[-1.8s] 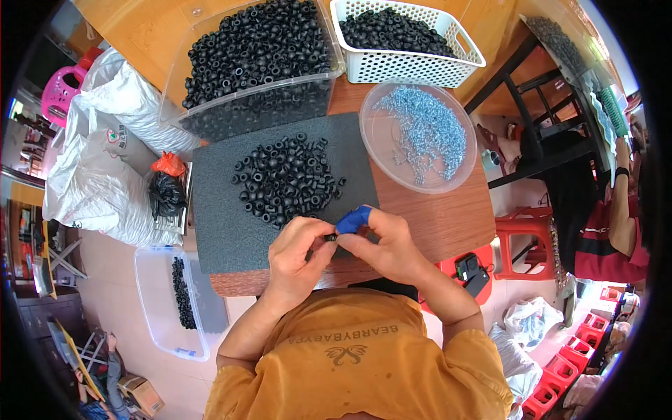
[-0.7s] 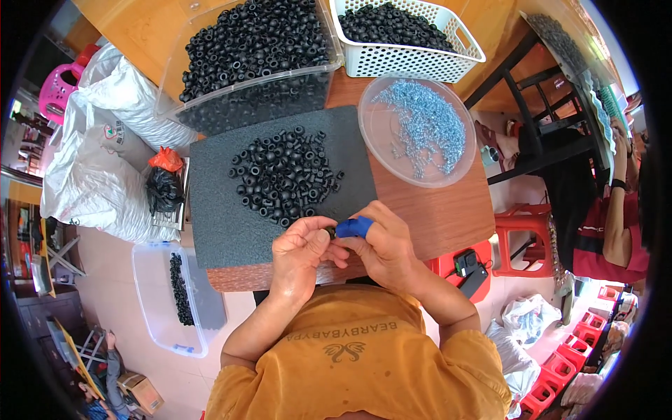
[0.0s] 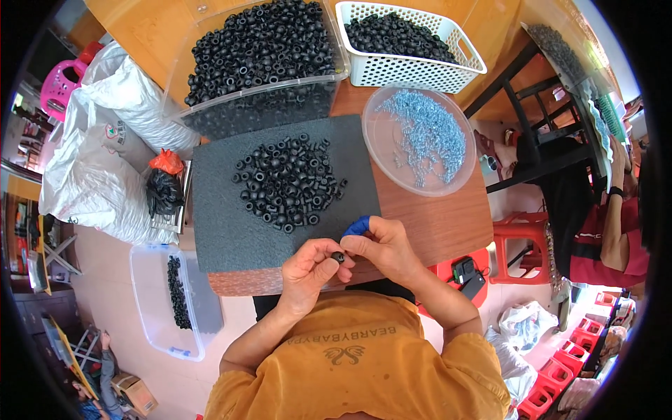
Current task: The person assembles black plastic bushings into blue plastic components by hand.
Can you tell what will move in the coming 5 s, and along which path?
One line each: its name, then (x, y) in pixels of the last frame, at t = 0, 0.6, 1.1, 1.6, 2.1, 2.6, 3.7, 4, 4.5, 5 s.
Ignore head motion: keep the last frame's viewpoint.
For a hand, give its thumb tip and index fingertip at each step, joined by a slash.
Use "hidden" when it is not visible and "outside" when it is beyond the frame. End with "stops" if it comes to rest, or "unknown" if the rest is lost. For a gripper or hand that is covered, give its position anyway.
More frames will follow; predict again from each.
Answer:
round black plastic shell: (337, 256) (320, 255) (313, 260) (305, 261) (300, 258) (310, 241) (309, 238) (318, 242) stops
black plastic bushing: hidden hidden hidden hidden hidden hidden (318, 246) (329, 236) (326, 243) hidden
left hand: (336, 260)/(337, 247) (318, 256)/(320, 248) (312, 261)/(315, 255) (302, 263)/(307, 254) (296, 260)/(301, 250) (309, 245)/(308, 234) (305, 240)/(305, 228) (316, 247)/(317, 232) (321, 251)/(319, 236) (321, 250)/(321, 236)
right hand: (345, 245)/(351, 242) (333, 205)/(337, 200) (333, 224)/(335, 219) (316, 238)/(322, 235) (321, 234)/(329, 238) (327, 256)/(331, 254) (324, 250)/(328, 243) (337, 241)/(338, 232) (332, 248)/(332, 238) (332, 245)/(330, 238)

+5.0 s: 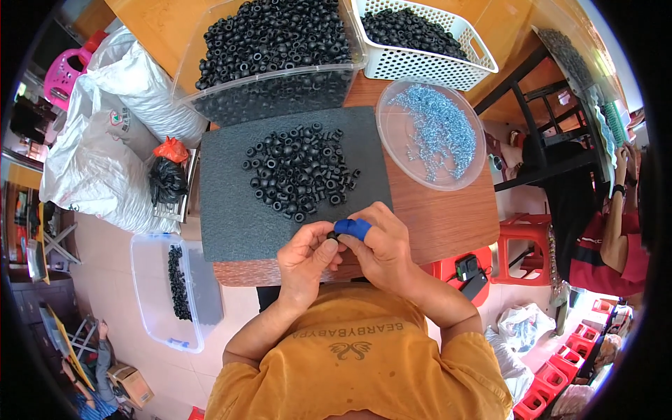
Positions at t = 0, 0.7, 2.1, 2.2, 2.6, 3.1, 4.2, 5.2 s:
left hand: (332, 241)/(332, 226) (336, 238)/(336, 232) (332, 242)/(345, 243) (331, 241)/(344, 243) (299, 235)/(294, 223) (311, 232)/(310, 227) (311, 238)/(315, 225) (329, 217)/(333, 211)
right hand: (345, 236)/(343, 228) (348, 244)/(342, 227) (345, 262)/(358, 257) (343, 263)/(358, 259) (414, 101)/(434, 109) (413, 73)/(432, 79) (420, 162)/(418, 160) (347, 233)/(352, 227)

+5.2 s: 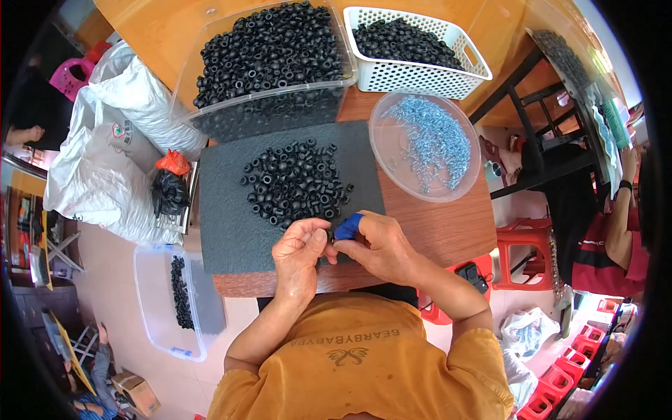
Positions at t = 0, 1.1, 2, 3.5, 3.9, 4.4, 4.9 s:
round black plastic shell: (330, 236) (322, 248) (293, 250) (327, 252) (329, 256) (330, 250) (331, 244)
left hand: (322, 231)/(327, 225) (317, 247)/(325, 241) (286, 250)/(292, 242) (320, 252)/(329, 244) (324, 252)/(333, 247) (328, 251)/(336, 247) (325, 246)/(330, 242)
right hand: (340, 246)/(345, 240) (337, 263)/(331, 254) (316, 239)/(326, 239) (340, 252)/(339, 246) (338, 254)/(340, 249) (340, 252)/(340, 246) (336, 260)/(337, 238)

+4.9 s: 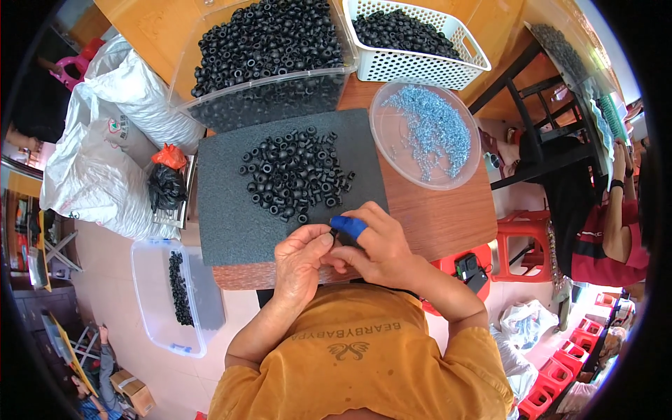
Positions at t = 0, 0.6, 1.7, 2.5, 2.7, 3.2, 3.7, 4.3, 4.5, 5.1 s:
small blue metal spring: hidden hidden hidden hidden hidden hidden hidden (373, 164) (344, 203) hidden
left hand: (327, 235)/(332, 231) (327, 236)/(330, 229) (326, 240)/(336, 234) (296, 244)/(304, 240) (285, 235)/(281, 225) (310, 227)/(302, 216) (312, 232)/(312, 220) (325, 227)/(331, 218) stops
right hand: (339, 248)/(340, 226) (334, 250)/(342, 235) (339, 256)/(341, 238) (372, 212)/(389, 215) (421, 106)/(442, 106) (420, 34)/(442, 39) (392, 150)/(399, 147) (381, 178)/(380, 170) (355, 211)/(351, 203) (342, 230)/(342, 221)

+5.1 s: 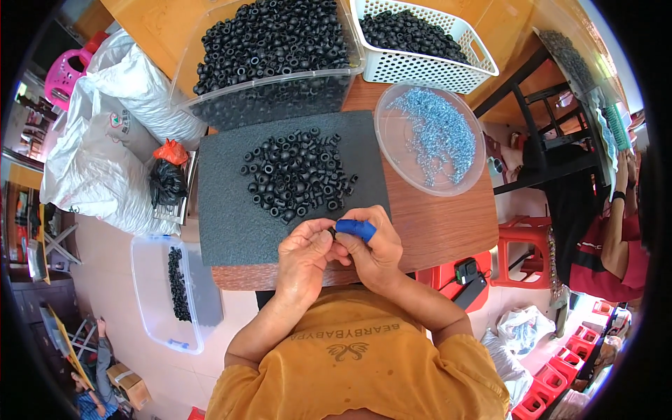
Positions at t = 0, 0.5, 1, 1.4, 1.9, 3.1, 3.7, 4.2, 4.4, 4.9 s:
round black plastic shell: (332, 232) (328, 238) (325, 243) (324, 241) (327, 238) (335, 239) (336, 243) (337, 244) (336, 245) hidden
left hand: (325, 230)/(333, 224) (329, 245)/(336, 235) (319, 242)/(327, 237) (318, 240)/(325, 236) (322, 237)/(331, 232) (329, 240)/(335, 230) (332, 243)/(339, 233) (334, 244)/(339, 236) stops
right hand: (342, 234)/(343, 225) (343, 258)/(340, 243) (358, 198)/(367, 196) (360, 200)/(362, 200) (349, 227)/(346, 213) (352, 240)/(353, 231) (351, 239)/(349, 230) (347, 241)/(347, 232) (346, 242)/(347, 235) (348, 248)/(349, 241)

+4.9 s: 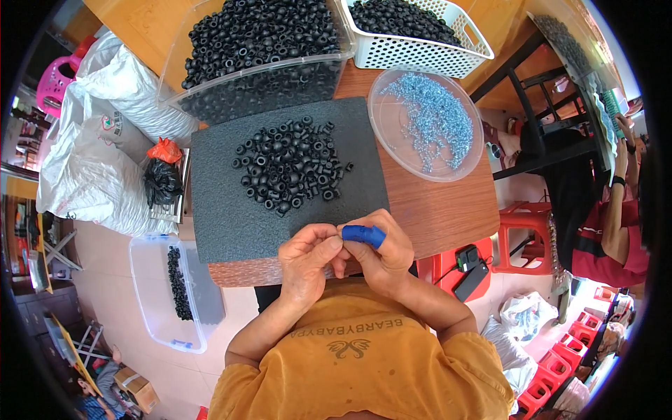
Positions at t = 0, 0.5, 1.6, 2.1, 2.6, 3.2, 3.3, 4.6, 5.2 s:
round black plastic shell: hidden hidden hidden (333, 236) (332, 236) (331, 237) (330, 237) (260, 246) (308, 228)
left hand: (335, 237)/(338, 232) (334, 231)/(335, 227) (324, 231)/(337, 231) (329, 236)/(338, 232) (322, 231)/(329, 226) (328, 238)/(333, 230) (327, 238)/(332, 228) (247, 245)/(269, 244) (302, 226)/(314, 222)
right hand: (346, 240)/(347, 232) (337, 246)/(345, 225) (340, 248)/(350, 245) (339, 246)/(351, 242) (340, 248)/(347, 241) (343, 246)/(348, 242) (338, 237)/(346, 231) (364, 199)/(348, 184) (418, 178)/(412, 164)

